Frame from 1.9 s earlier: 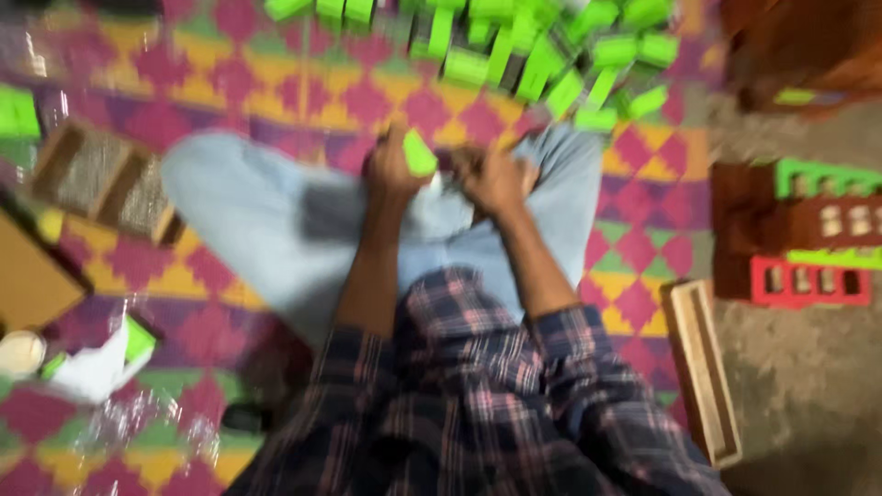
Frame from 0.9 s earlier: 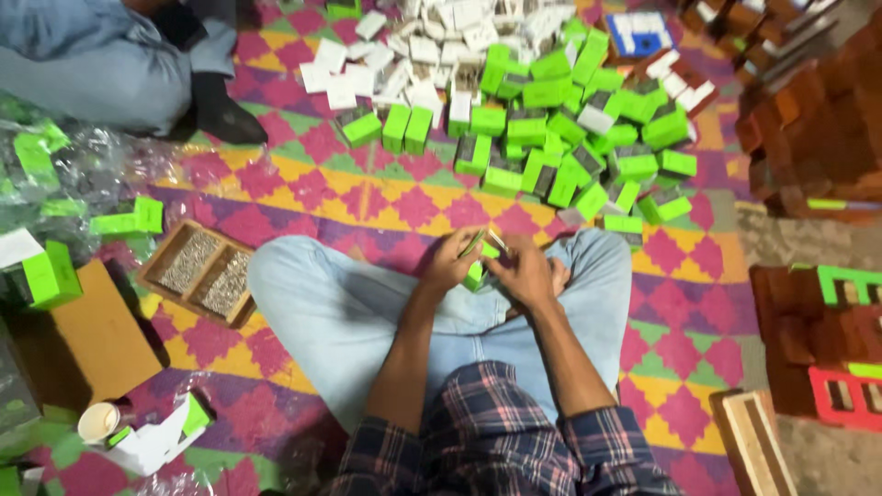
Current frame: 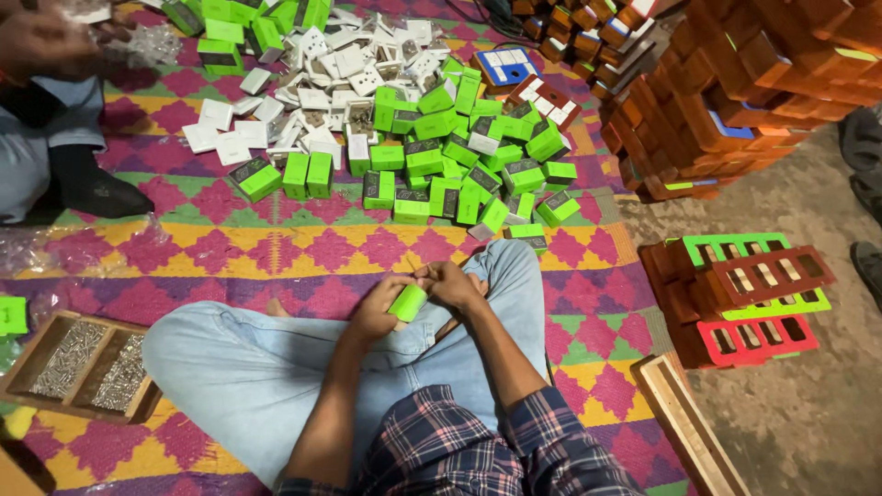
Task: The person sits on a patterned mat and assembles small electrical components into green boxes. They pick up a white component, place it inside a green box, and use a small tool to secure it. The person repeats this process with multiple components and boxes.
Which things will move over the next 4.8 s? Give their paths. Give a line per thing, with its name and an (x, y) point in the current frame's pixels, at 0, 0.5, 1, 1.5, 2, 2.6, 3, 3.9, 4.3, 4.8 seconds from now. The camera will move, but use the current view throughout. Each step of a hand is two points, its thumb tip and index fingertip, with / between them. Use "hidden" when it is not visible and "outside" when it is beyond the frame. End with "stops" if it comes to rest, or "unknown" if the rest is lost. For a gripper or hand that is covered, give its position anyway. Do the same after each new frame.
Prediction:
small green and black box: (408, 302) (399, 305) (402, 283) (402, 269) (422, 254) (55, 124) hidden hidden hidden hidden
white electrical socket module: hidden hidden hidden hidden (385, 294) hidden hidden (355, 170) hidden hidden
left hand: (405, 317)/(415, 281) (388, 328)/(401, 283) (400, 291)/(403, 258) (363, 262)/(403, 251) (369, 265)/(386, 266) (379, 288)/(392, 290) (368, 285)/(376, 284) (369, 279)/(364, 279) (370, 278)/(372, 279) (374, 287)/(380, 285)
right hand: (417, 280)/(415, 277) (407, 288)/(423, 296) (425, 255)/(423, 274) (388, 279)/(408, 243) (420, 262)/(452, 233) (329, 356)/(289, 331) (363, 298)/(369, 270) (360, 182)/(386, 144) (351, 243)/(346, 211) (308, 180)/(301, 140)

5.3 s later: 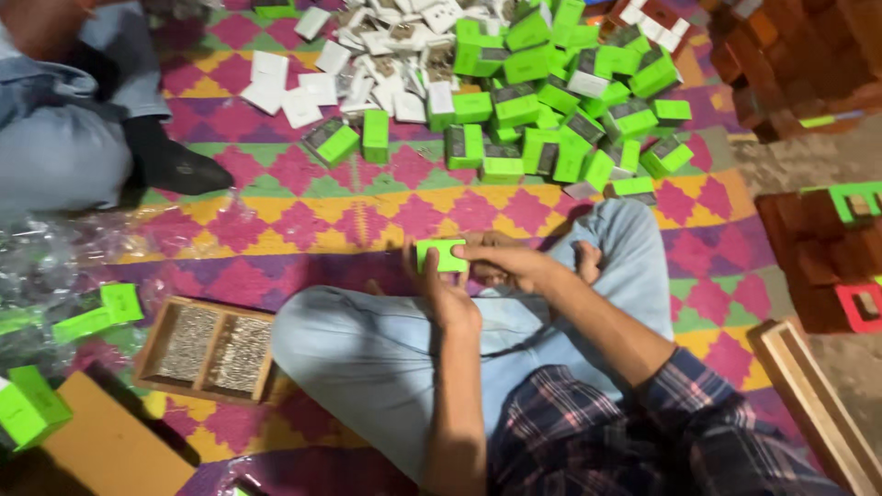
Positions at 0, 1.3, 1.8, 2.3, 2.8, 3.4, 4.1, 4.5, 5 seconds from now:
small green and black box: (442, 256) (460, 240) (471, 243) (463, 240) (459, 246) (471, 237) (467, 237) (459, 241) (478, 249)
small screwdriver: hidden (505, 254) (516, 256) (507, 249) (515, 246) (524, 242) (516, 247) (505, 248) hidden
left hand: (433, 253)/(412, 240) (453, 244)/(440, 223) (483, 249)/(457, 225) (482, 235)/(446, 231) (474, 239)/(441, 241) (477, 242)/(456, 226) (490, 240)/(455, 229) (484, 237)/(444, 236) (482, 243)/(462, 231)
right hand: (456, 244)/(459, 259) (501, 260)/(498, 253) (516, 261)/(512, 254) (511, 258)/(505, 251) (533, 245)/(528, 240) (523, 247)/(520, 230) (523, 259)/(518, 251) (511, 261)/(509, 259) (510, 264)/(518, 237)

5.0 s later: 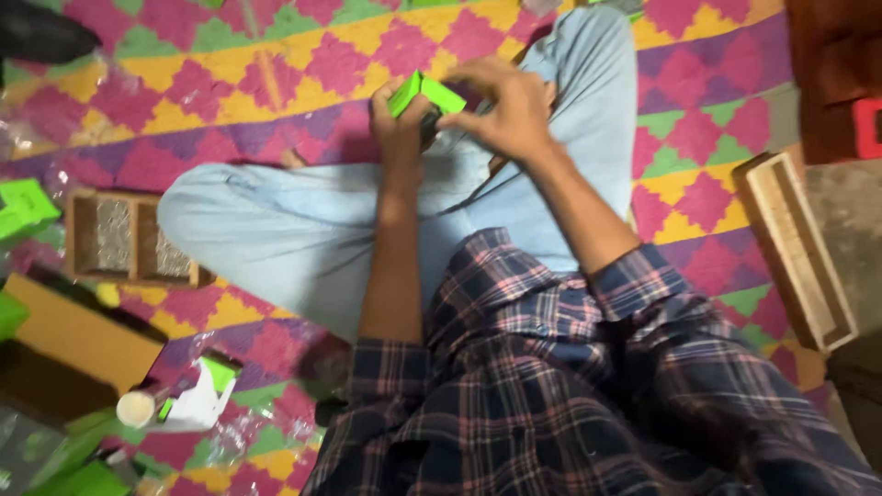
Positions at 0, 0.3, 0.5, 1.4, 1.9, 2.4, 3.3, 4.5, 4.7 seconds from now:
small green and black box: (422, 99) (436, 86) (437, 91) (448, 104) (428, 103) (418, 97) (418, 104) (449, 79) (465, 61)
left hand: (424, 90)/(402, 74) (449, 95)/(423, 72) (454, 98)/(428, 70) (401, 74)/(416, 71) (374, 77)/(431, 66) (374, 85)/(413, 65) (393, 89)/(422, 76) (404, 78)/(434, 54) (430, 94)/(426, 68)
right hand: (451, 120)/(462, 81) (482, 51)/(485, 76) (478, 59)/(489, 69) (472, 123)/(457, 62) (474, 118)/(456, 60) (472, 90)/(463, 73) (455, 135)/(450, 82) (453, 116)/(503, 36) (484, 77)/(534, 9)

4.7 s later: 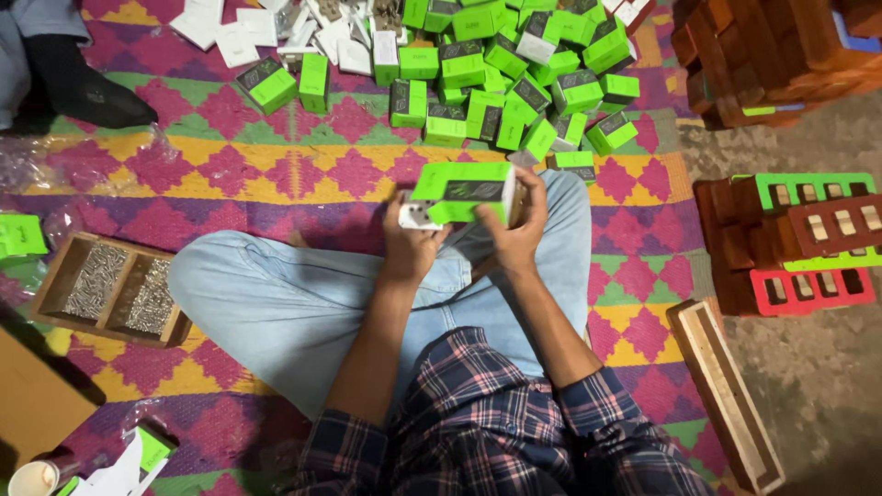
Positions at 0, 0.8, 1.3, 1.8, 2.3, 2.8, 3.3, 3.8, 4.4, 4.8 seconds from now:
small green and black box: (314, 81) (314, 81) (314, 81) (314, 81) (314, 81) (296, 86) (398, 205) (421, 212) (420, 210) (423, 200)
white electrical socket module: (418, 216) (429, 206) (434, 201) (419, 236) hidden hidden hidden hidden hidden hidden
left hand: (432, 212)/(431, 193) (420, 196)/(428, 187) (403, 189)/(426, 184) (382, 207)/(389, 204) (394, 216)/(390, 213) (398, 214)/(403, 211) (406, 207)/(380, 196) (417, 219)/(402, 208) (408, 212)/(403, 191) (413, 205)/(406, 182)
right hand: (478, 205)/(516, 169) (260, 343)/(256, 330) (404, 240)/(411, 192) (420, 258)/(422, 219) (343, 128)/(324, 82) (307, 112)/(286, 90) (408, 213)/(405, 192) (445, 238)/(435, 218) (440, 232)/(436, 227) (431, 232)/(430, 222)

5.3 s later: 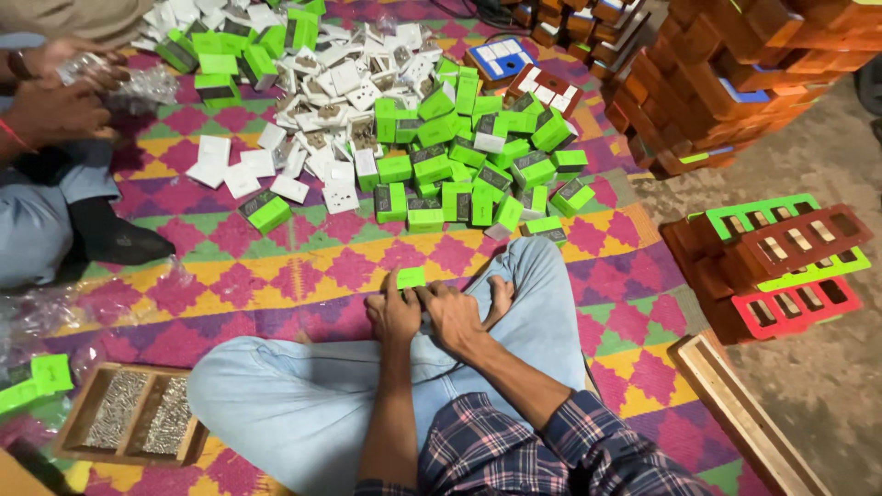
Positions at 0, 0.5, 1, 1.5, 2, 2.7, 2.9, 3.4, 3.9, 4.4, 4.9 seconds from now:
small green and black box: (409, 280) (412, 276) (409, 275) (412, 299) (417, 294) (425, 298) (421, 300) (421, 298) (420, 307) (401, 274) (333, 190)
small screwdriver: hidden hidden hidden (466, 243) (432, 281) (433, 269) (426, 273) hidden hidden hidden hidden
white electrical socket module: hidden hidden hidden hidden hidden hidden hidden (420, 300) (391, 276) (358, 248) (320, 216)
left hand: (411, 293)/(393, 271) (411, 284)/(395, 262) (411, 283)/(391, 258) (419, 306)/(393, 277) (413, 294)/(398, 279) (410, 311)/(395, 279) (408, 306)/(416, 286) (405, 307)/(404, 285) (404, 303)/(391, 284) (362, 285)/(365, 267) (362, 291)/(358, 284)
right hand: (428, 309)/(419, 287) (440, 310)/(434, 288) (438, 303)/(432, 284) (467, 251)/(472, 239) (424, 303)/(437, 278) (423, 280)/(439, 279) (421, 279)/(436, 279) (437, 297)/(430, 277) (424, 290)/(445, 294) (422, 271)/(420, 272) (343, 194)/(373, 173)

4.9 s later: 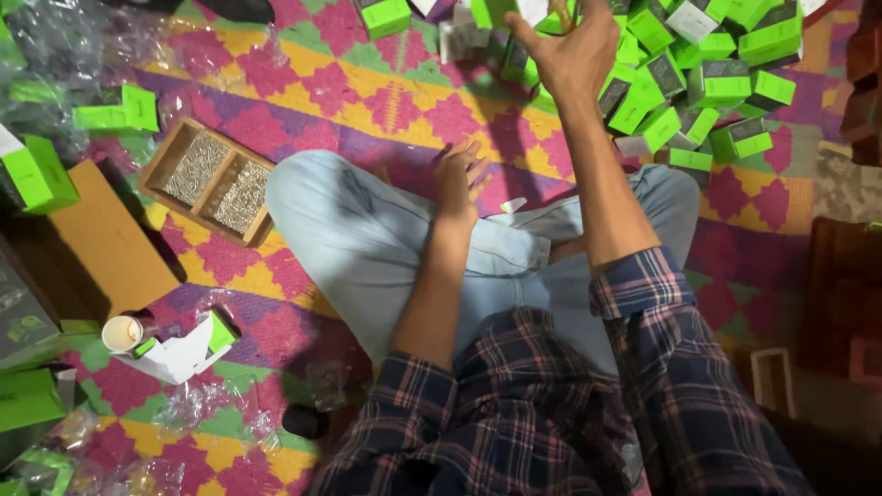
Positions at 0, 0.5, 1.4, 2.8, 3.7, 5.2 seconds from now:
small green and black box: (513, 11) (478, 122) hidden hidden hidden hidden
small green and black box: (383, 14) (383, 14) hidden (469, 107) (505, 168) (493, 177)
small screwdriver: hidden hidden (542, 144) (540, 164) (546, 202) (539, 212)
white electrical socket module: (463, 40) (374, 51) stops
left hand: (472, 153)/(467, 142) (437, 142)/(444, 148) (433, 87)/(425, 90) (471, 140)/(443, 89) (503, 183)/(506, 149) (508, 204)/(506, 158)
right hand: (514, 22)/(563, 4) (509, 108)/(493, 132) (532, 151)/(533, 151) (539, 177)/(533, 166) (534, 205)/(539, 188) (528, 214)/(527, 205)

